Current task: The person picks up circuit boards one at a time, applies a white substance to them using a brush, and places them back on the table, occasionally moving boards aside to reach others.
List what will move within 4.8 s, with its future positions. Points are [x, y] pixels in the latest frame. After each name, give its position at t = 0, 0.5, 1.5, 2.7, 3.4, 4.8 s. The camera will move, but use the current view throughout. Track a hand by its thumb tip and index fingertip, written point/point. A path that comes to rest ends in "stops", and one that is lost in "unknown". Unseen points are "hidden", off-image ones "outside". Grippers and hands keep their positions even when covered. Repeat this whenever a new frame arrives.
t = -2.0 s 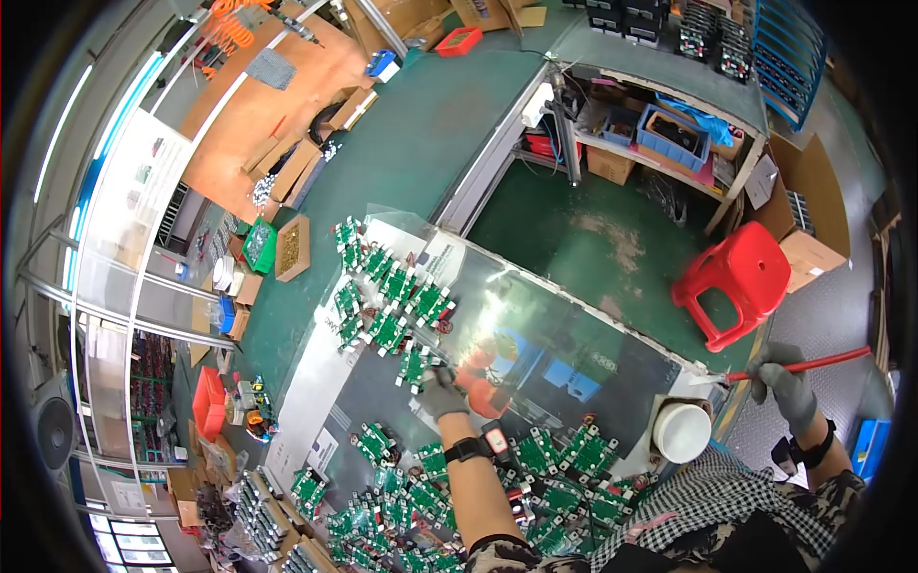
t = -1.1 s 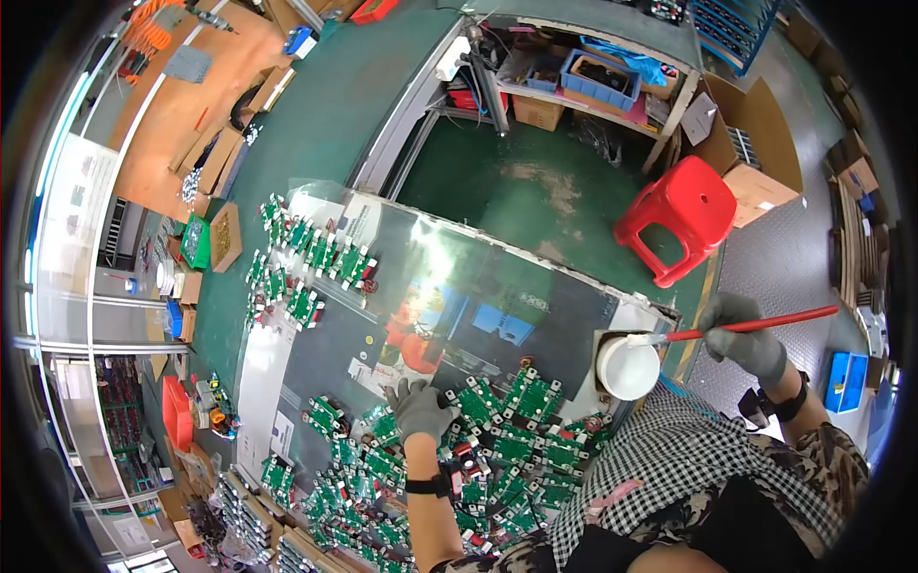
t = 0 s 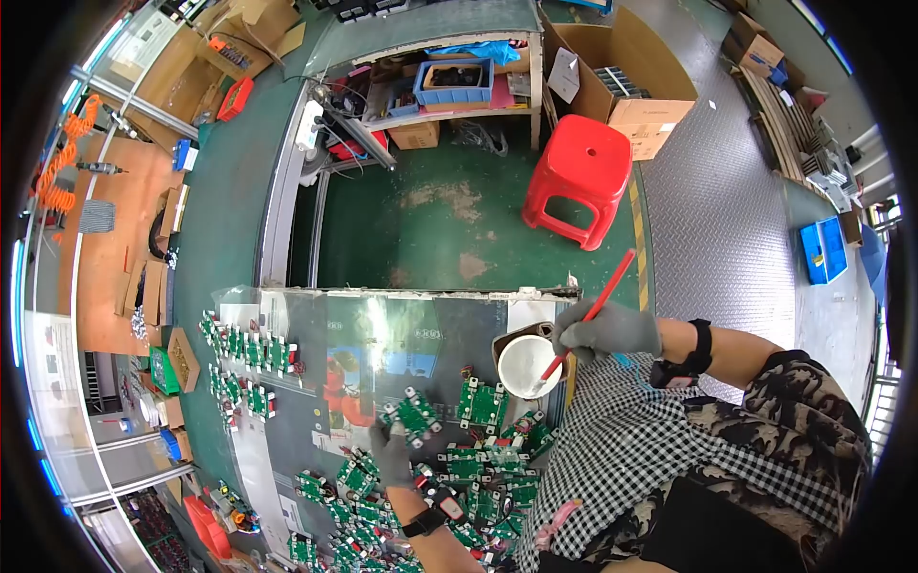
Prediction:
red-handled brush: [588, 318] [603, 308] [610, 353] [614, 405] [605, 357] [545, 313]
green circuit board: [413, 417] [452, 436] [505, 468] [424, 417] [417, 425] [284, 397]
left hand: [402, 424]/[397, 413] [427, 429]/[425, 405] [484, 452]/[482, 424] [429, 443]/[410, 418] [425, 456]/[401, 426] [332, 476]/[324, 481]
right hand: [570, 343]/[564, 354] [583, 325]/[577, 341] [585, 395]/[563, 405] [575, 422]/[555, 432] [572, 379]/[552, 381] [537, 320]/[530, 329]

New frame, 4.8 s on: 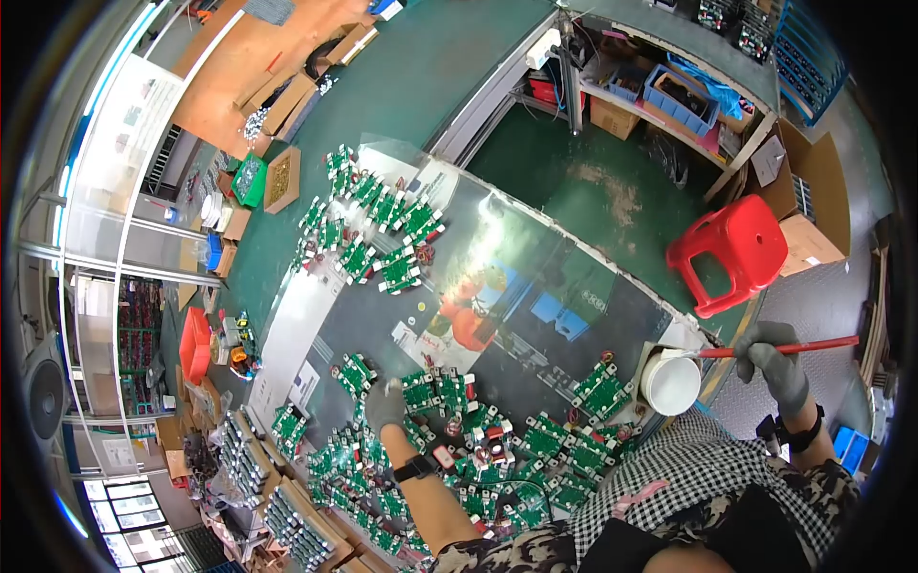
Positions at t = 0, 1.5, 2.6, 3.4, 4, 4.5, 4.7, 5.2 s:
red-handled brush: [765, 348] [774, 409] [775, 423] [722, 388] [784, 392] [768, 405] [779, 413] [762, 428]
green circuit board: hidden [638, 431] [633, 430] [692, 412] [602, 400] [629, 405] [627, 404] [638, 408]
left hand: [397, 378]/[378, 376] [583, 436]/[570, 401] [578, 437]/[564, 399] [650, 442]/[600, 375] [561, 430]/[559, 401] [589, 436]/[583, 401] [589, 439]/[567, 397] [598, 434]/[585, 399]
right hand: [759, 350]/[743, 354] [750, 421]/[733, 417] [746, 434]/[733, 435] [689, 407]/[676, 363] [786, 396]/[764, 375] [749, 405]/[734, 401] [758, 414]/[745, 414] [739, 434]/[722, 439]

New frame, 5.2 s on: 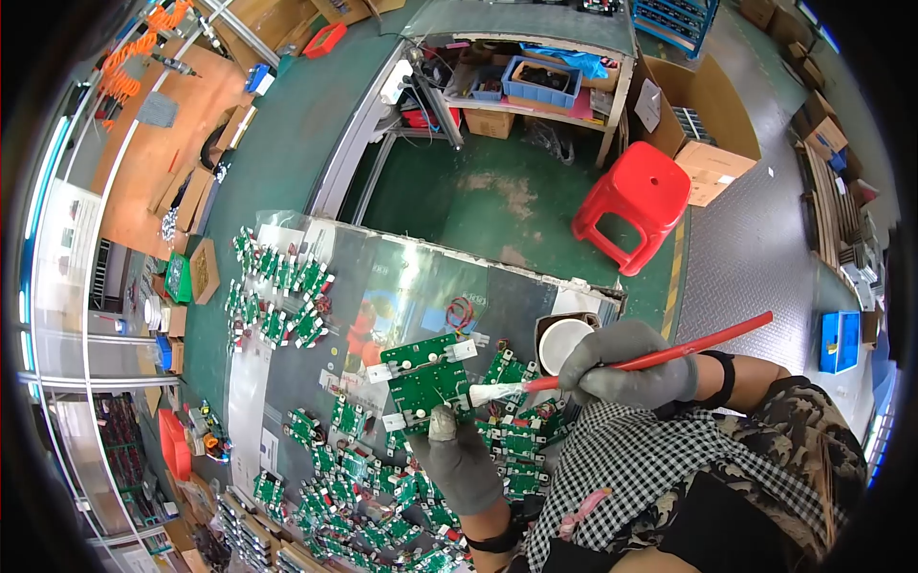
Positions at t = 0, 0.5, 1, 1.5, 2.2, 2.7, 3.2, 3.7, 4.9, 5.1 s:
red-handled brush: [628, 367] [619, 356] [642, 273] [602, 261] [642, 323] [631, 321] [631, 330] [601, 378] [642, 357] [648, 342]
green circuit board: [426, 381] [406, 381] [296, 380] [253, 342] stops
green circuit board: [303, 425] [303, 425] [303, 425] [300, 412] [297, 394] [424, 423] [511, 451] [532, 455] [517, 464] [518, 465]
left hand: [437, 416]/[424, 388] [421, 410]/[407, 387] [300, 387]/[305, 377] [283, 362]/[277, 362] [280, 395]/[279, 399] [395, 420]/[391, 409] [490, 424]/[488, 403] [518, 437]/[510, 406] [501, 446]/[501, 417] [499, 446]/[497, 416]
right hand: [598, 381]/[573, 392] [589, 368]/[566, 380] [626, 272]/[615, 277] [590, 256]/[589, 267] [610, 341]/[601, 341] [603, 345]/[597, 352] [616, 347]/[591, 360] [569, 392]/[552, 375] [596, 402]/[579, 407] [604, 387]/[590, 394]

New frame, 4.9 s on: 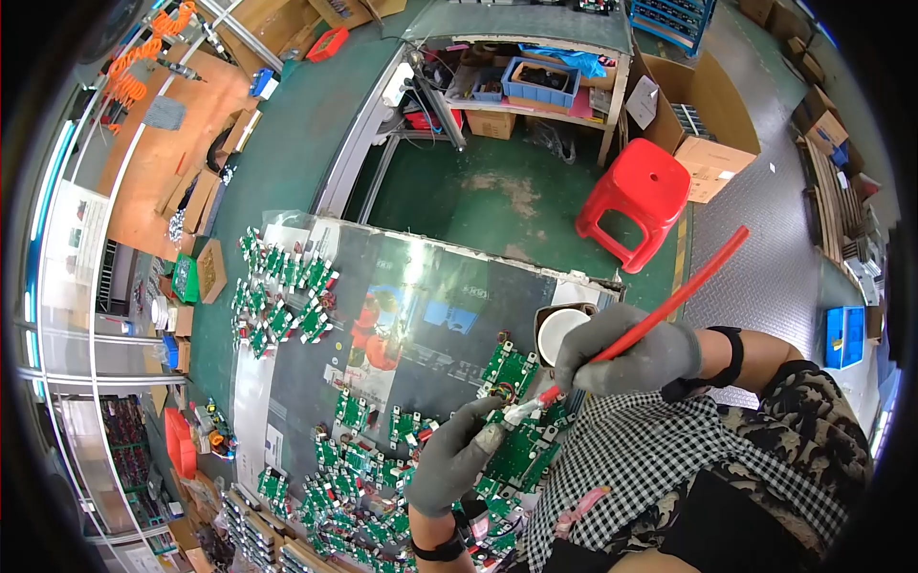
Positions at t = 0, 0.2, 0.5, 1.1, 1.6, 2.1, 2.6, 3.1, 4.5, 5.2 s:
red-handled brush: [634, 334] [639, 319] [641, 340] [634, 304] [627, 356] [628, 349] [622, 328] [597, 319] [636, 259] [638, 319]
green circuit board: [516, 451] [516, 452] [509, 443] [477, 420] [439, 361] [435, 364] [431, 374] [426, 372] [338, 259] [338, 259]
green circuit board: [353, 410] [353, 410] [353, 410] [353, 410] [353, 410] [353, 410] [353, 410] [353, 410] [353, 410] [373, 414]
left hand: [499, 429]/[499, 402] [496, 429]/[495, 401] [483, 424]/[482, 396] [452, 418]/[447, 391] [439, 402]/[415, 380] [442, 407]/[412, 391] [430, 419]/[400, 389] [420, 416]/[402, 390] [365, 341]/[355, 337] [364, 408]/[353, 403]
right hand: [589, 378]/[573, 385] [597, 364]/[583, 372] [603, 388]/[588, 397] [601, 341]/[582, 348] [573, 382]/[554, 377] [572, 376]/[558, 377] [572, 343]/[553, 348] [553, 335]/[535, 340] [615, 268]/[608, 268] [609, 339]/[604, 341]

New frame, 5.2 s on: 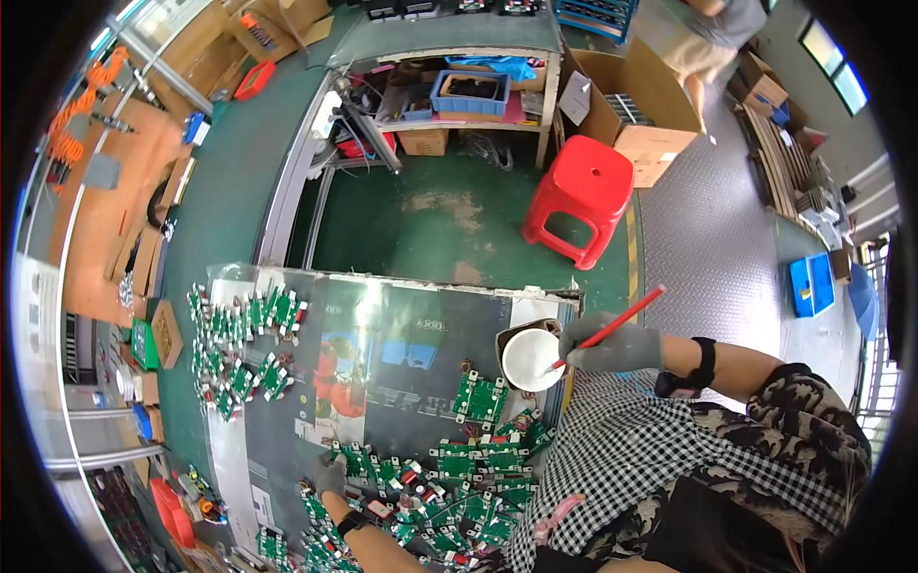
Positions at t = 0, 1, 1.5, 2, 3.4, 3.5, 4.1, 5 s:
red-handled brush: [602, 332] [602, 330] [609, 338] [621, 349] [615, 346] [604, 340] [574, 311] [599, 287]
green circuit board: [351, 461] [488, 458] [495, 463] [492, 467] [410, 406] [411, 404] [374, 397] [284, 357]
left hand: [342, 456]/[330, 452] [464, 436]/[465, 416] [472, 439]/[471, 422] [459, 441]/[460, 422] [409, 437]/[387, 418] [414, 440]/[389, 419] [379, 425]/[359, 407] [391, 401]/[381, 390]
right hand: [575, 359]/[569, 360] [570, 372]/[548, 381] [576, 389]/[557, 396] [590, 398]/[571, 409] [568, 370]/[547, 379] [560, 360]/[538, 368] [534, 335]/[515, 343] [577, 305]/[563, 310]

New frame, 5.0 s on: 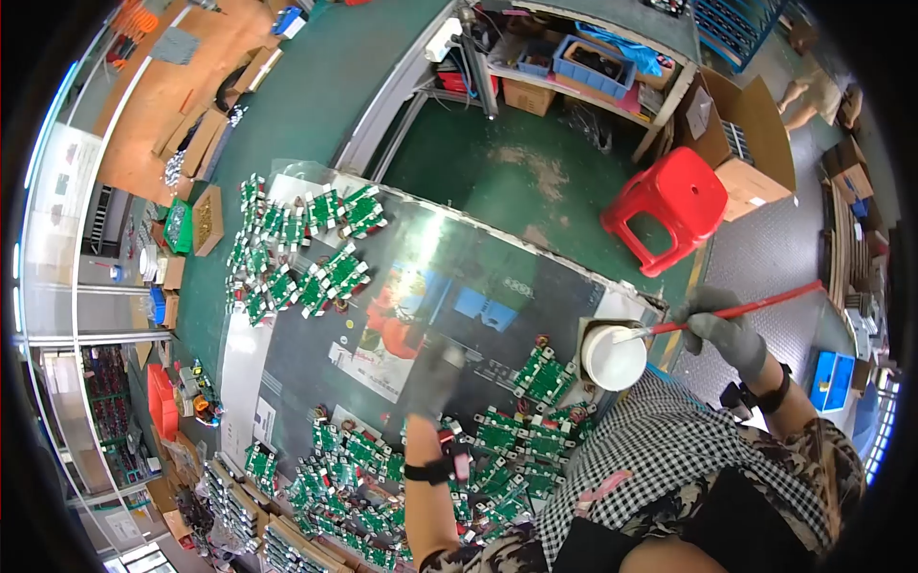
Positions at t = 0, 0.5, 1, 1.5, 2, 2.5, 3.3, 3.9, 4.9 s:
red-handled brush: [720, 314] [677, 346] [695, 320] [738, 338] [756, 369] [758, 379] [760, 355] [718, 421] [722, 386]
green circuit board: [545, 377] [532, 372] [509, 415] [599, 454] [605, 458] [597, 454] [557, 422] [504, 394] [500, 393]
left hand: [455, 352]/[444, 336] [517, 373]/[510, 374] [464, 411]/[458, 384] [560, 439]/[566, 406] [571, 444]/[577, 414] [557, 435]/[563, 405] [524, 421]/[505, 371] [501, 442]/[428, 396] [498, 449]/[424, 398]
right hand: [697, 323]/[682, 321] [657, 363]/[646, 362] [682, 334]/[668, 344] [714, 363]/[694, 368] [716, 409]/[698, 411] [716, 421]/[701, 425] [721, 385]/[701, 386] [664, 435]/[650, 439] [675, 391]/[661, 392]

